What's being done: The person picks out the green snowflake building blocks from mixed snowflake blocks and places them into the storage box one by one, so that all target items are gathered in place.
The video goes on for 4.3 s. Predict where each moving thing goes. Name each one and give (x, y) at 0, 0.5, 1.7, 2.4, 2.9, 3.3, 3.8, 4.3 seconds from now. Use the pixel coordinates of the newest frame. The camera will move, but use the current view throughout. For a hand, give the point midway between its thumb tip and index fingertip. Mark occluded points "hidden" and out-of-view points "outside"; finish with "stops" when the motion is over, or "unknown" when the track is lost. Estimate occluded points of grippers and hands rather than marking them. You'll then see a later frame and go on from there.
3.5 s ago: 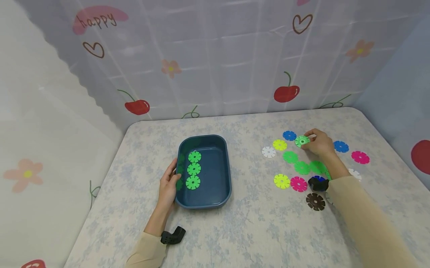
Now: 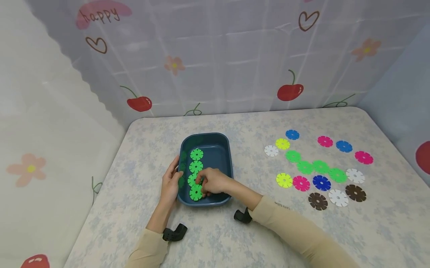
right hand: (200, 188) (201, 190) (198, 186) (241, 160) (304, 153) (320, 152) (302, 151) (297, 154)

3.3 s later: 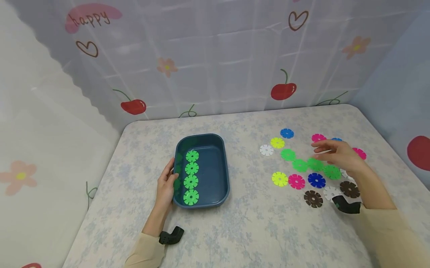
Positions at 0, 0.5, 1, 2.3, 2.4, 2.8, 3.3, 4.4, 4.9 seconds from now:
green snowflake block: (288, 155) (288, 155) (288, 155) (288, 153) (288, 153) (286, 149) (249, 135) (201, 146) (203, 174)
right hand: (313, 150) (297, 149) (292, 153) (290, 153) (289, 152) (288, 147) (254, 134) (204, 141) (203, 170)

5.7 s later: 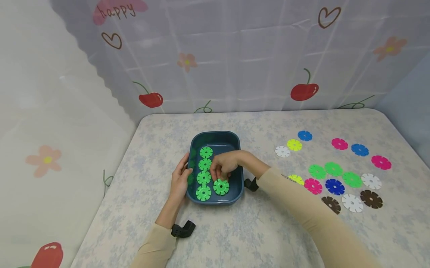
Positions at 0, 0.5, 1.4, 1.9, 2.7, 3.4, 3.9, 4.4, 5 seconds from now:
green snowflake block: (333, 169) (333, 169) (333, 169) (333, 169) (333, 169) (333, 169) (334, 168) (334, 166) (334, 159)
right hand: (222, 181) (222, 184) (218, 181) (245, 163) (333, 151) (335, 165) (335, 168) (336, 165) (341, 156)

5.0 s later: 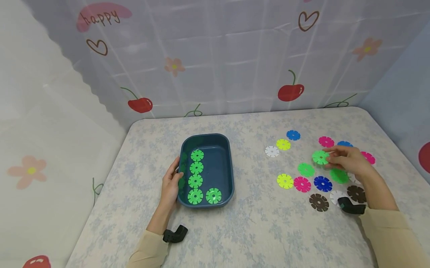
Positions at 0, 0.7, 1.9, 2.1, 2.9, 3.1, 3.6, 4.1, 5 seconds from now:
green snowflake block: (320, 157) (299, 140) (207, 166) (206, 171) (211, 178) (212, 180) stops
right hand: (327, 154) (304, 137) (208, 161) (207, 166) (213, 173) (214, 173) (214, 174) (214, 160) (294, 145)

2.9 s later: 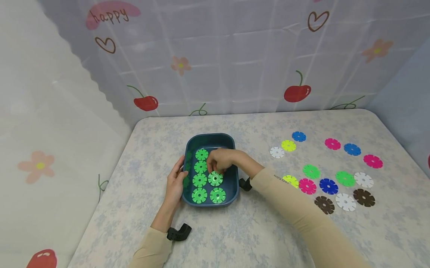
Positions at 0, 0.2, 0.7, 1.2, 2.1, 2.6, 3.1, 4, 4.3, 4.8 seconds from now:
green snowflake block: (311, 171) (311, 171) (311, 171) (311, 171) (311, 171) (311, 171) (311, 171) (313, 170) (313, 171) (315, 162)
right hand: (218, 172) (218, 173) (218, 174) (219, 160) (300, 146) (316, 158) (315, 165) (315, 171) (315, 169) (318, 159)

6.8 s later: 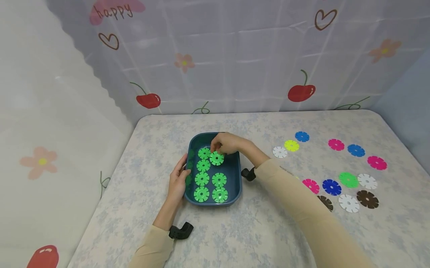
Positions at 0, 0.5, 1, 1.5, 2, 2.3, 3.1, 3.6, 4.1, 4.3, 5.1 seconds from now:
green snowflake block: (216, 158) (218, 162) (220, 166) stops
green snowflake block: (349, 179) (349, 179) (349, 179) (349, 179) (349, 179) (349, 179) (349, 179) (349, 179) (349, 178) (349, 177) (346, 170)
right hand: (217, 152) (219, 156) (220, 159) (218, 156) (236, 151) (269, 147) (341, 153) (346, 169) (346, 178) (346, 178) (348, 166)

